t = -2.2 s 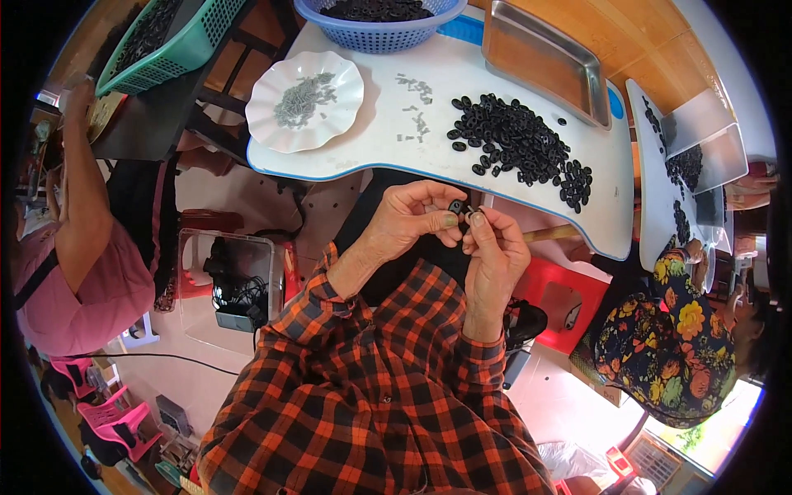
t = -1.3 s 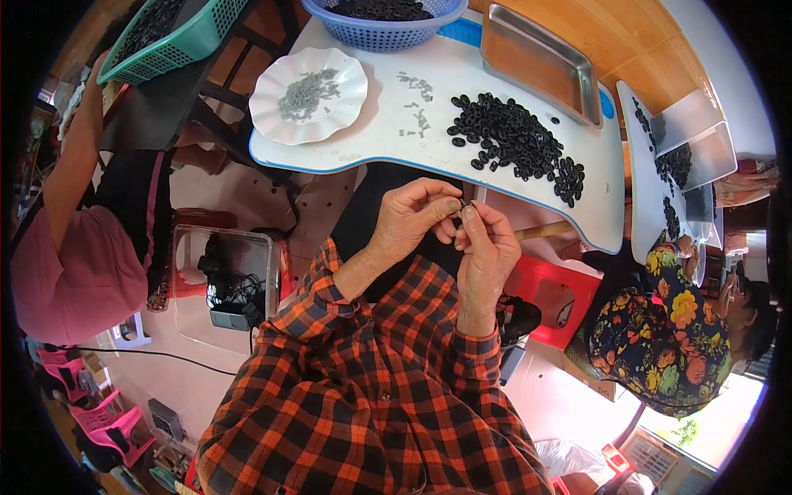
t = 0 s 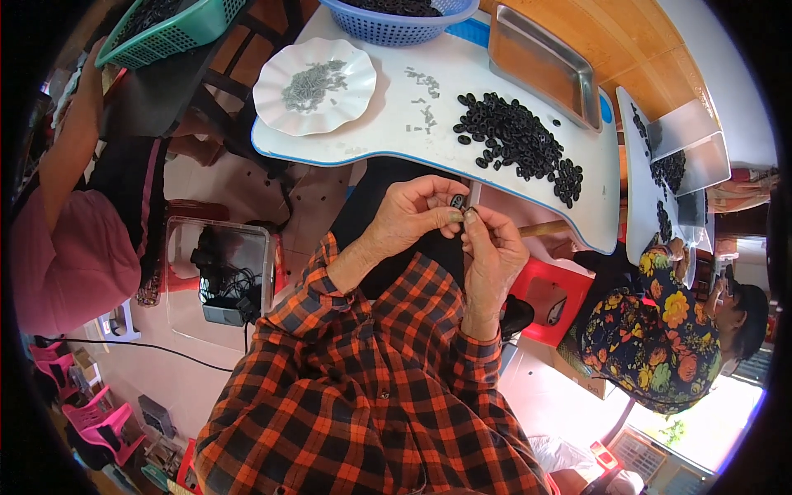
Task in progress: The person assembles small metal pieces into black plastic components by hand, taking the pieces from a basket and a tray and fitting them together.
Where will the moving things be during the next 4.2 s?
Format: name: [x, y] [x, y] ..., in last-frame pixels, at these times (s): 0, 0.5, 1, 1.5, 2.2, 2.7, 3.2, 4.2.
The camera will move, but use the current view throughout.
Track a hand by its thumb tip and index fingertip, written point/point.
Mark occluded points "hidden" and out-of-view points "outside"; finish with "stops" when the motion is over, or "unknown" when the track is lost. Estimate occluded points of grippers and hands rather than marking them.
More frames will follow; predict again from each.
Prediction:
black oval plastic cap: [457, 200] [458, 208] [459, 211] [459, 213] [456, 215] [455, 217] [458, 226] [457, 213]
black oval plastic ring: [468, 212] [466, 214] [464, 216] [462, 217] [460, 218] [459, 220] [460, 228] [459, 215]
left hand: [456, 212]/[464, 191] [457, 218]/[465, 199] [457, 222]/[465, 202] [458, 224]/[465, 205] [455, 224]/[461, 208] [455, 227]/[460, 211] [457, 235]/[466, 220] [455, 223]/[466, 202]
right hand: [474, 215]/[475, 209] [472, 217]/[473, 213] [472, 218]/[471, 214] [471, 219]/[470, 215] [471, 219]/[466, 214] [467, 220]/[465, 220] [468, 230]/[467, 231] [471, 216]/[466, 216]

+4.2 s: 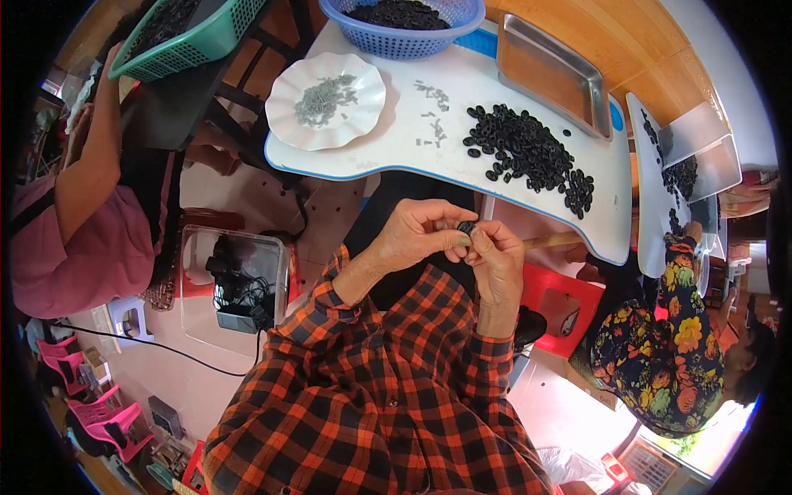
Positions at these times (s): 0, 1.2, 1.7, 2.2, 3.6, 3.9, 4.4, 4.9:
small grey metal piece: hidden hidden hidden [431, 143] [443, 173] [444, 175] [441, 177] hidden
left hand: [463, 238]/[474, 217] [408, 142]/[412, 134] [415, 153]/[418, 146] [423, 148]/[421, 143] [440, 170]/[441, 176] [442, 170]/[439, 177] [441, 164]/[438, 180] [436, 165]/[426, 165]
right hand: [479, 231]/[474, 231] [446, 223]/[443, 225] unknown

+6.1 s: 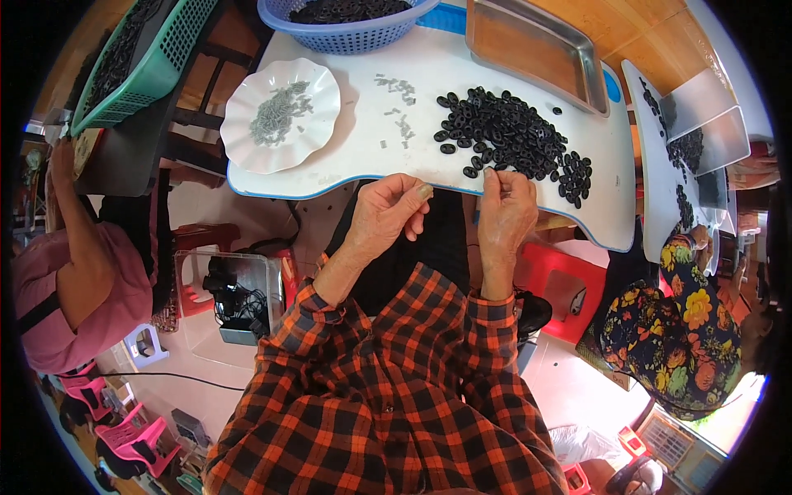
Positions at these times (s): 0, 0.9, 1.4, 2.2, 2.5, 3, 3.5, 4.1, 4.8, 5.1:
black oval plastic ring: [489, 170] [439, 192] [438, 190] [443, 195] [443, 194] [442, 200] stops
small grey metal piece: [428, 186] [429, 186] [433, 188] hidden hidden [431, 191] [431, 194] [432, 197] [434, 202] [435, 204]
left hand: [425, 189]/[428, 198] [422, 184]/[431, 194] [425, 187]/[432, 200] [434, 202]/[440, 199] [432, 204]/[438, 200] [421, 193]/[434, 199] [419, 193]/[433, 201] [421, 195]/[433, 204] [425, 200]/[431, 206] [427, 203]/[432, 210]
right hand: [492, 174]/[500, 177] [446, 200]/[452, 199] [440, 198]/[448, 197] [450, 197]/[454, 195] [448, 199]/[452, 197] [452, 205]/[449, 195] [448, 208]/[446, 197] [449, 208]/[448, 198] [445, 211]/[448, 204] [444, 213]/[446, 207]

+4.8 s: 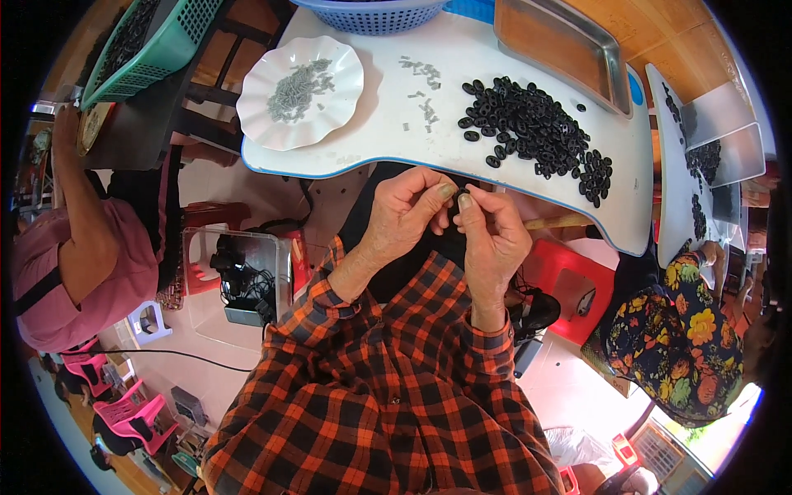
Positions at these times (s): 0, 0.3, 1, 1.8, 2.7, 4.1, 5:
black oval plastic cap: [493, 161] [493, 161] [493, 161] [493, 161] [486, 171] [474, 209] [449, 204]
black oval plastic ring: [462, 192] [460, 192] [461, 192] [477, 194] [516, 198] [497, 205] [467, 219]
small grey metal piece: [455, 189] [456, 192] [454, 188] [471, 193] hidden hidden hidden
left hand: [446, 187]/[452, 193] [448, 191]/[452, 198] [449, 185]/[452, 193] [462, 185]/[464, 187] [486, 177]/[483, 166] [470, 219]/[483, 195] [442, 214]/[461, 187]
right hand: [466, 200]/[469, 193] [465, 202]/[467, 196] [467, 199]/[468, 192] [481, 200]/[481, 192] [520, 205]/[519, 197] [504, 211]/[501, 203] [474, 223]/[475, 216]

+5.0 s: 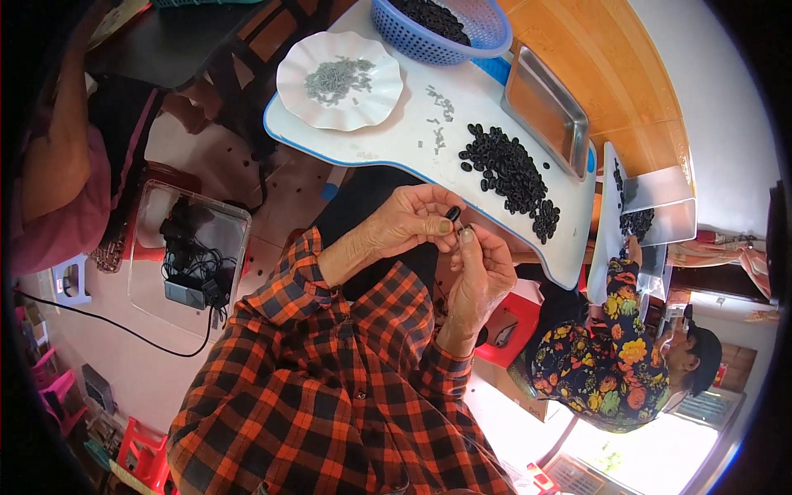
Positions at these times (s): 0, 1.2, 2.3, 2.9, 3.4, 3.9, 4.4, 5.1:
left hand: [447, 221]/[462, 204] [447, 235]/[456, 214] [445, 239]/[453, 218] [445, 231]/[451, 211] [444, 222]/[452, 204] [443, 225]/[452, 207] [445, 228]/[454, 209] [442, 237]/[450, 219]
right hand: [472, 232]/[472, 228] [461, 230]/[463, 226] [459, 229]/[454, 226] [462, 229]/[459, 228] [472, 227]/[469, 216] [458, 233]/[464, 222] [458, 233]/[463, 222] [455, 234]/[459, 227]

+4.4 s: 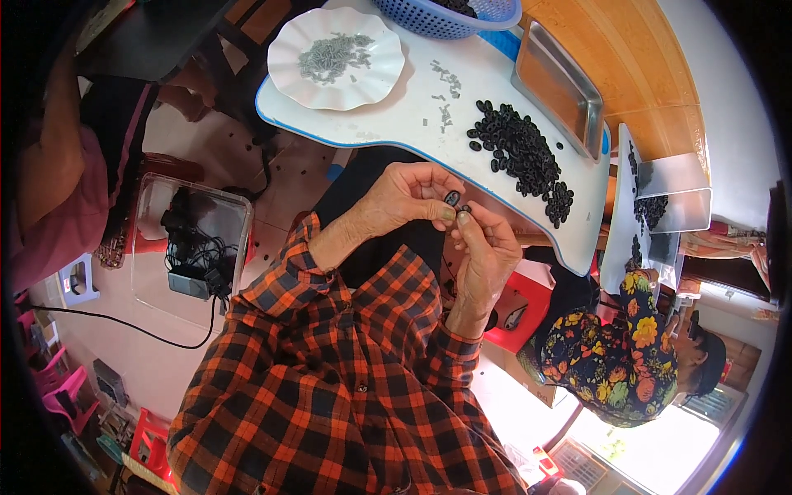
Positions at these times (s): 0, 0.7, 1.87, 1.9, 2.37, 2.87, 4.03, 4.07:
black oval plastic cap: [452, 198] [451, 207] [451, 206] [452, 206] [450, 209] [452, 217] stops
left hand: [452, 212]/[462, 191] [449, 221]/[458, 202] [451, 221]/[459, 200] [451, 220]/[458, 200] [450, 222]/[455, 204] [450, 231]/[457, 213] stops
right hand: [467, 217]/[472, 205] [463, 218]/[468, 210] [462, 214]/[464, 207] [462, 214]/[464, 206] [461, 215]/[457, 213] stops

